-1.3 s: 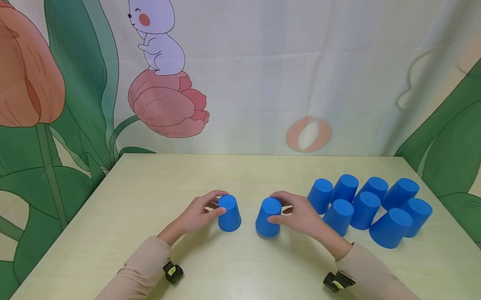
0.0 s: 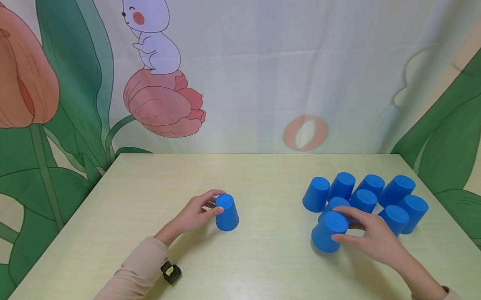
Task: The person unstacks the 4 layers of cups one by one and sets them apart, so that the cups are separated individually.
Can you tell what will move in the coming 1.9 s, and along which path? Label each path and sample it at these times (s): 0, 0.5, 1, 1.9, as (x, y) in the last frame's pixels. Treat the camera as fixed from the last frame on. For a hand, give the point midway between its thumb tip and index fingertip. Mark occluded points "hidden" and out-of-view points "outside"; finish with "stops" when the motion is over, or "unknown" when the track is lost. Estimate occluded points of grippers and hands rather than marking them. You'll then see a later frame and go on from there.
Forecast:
blue plastic cup: (329, 232) (357, 237) (366, 238) hidden
right hand: (324, 216) (351, 221) (360, 221) unknown

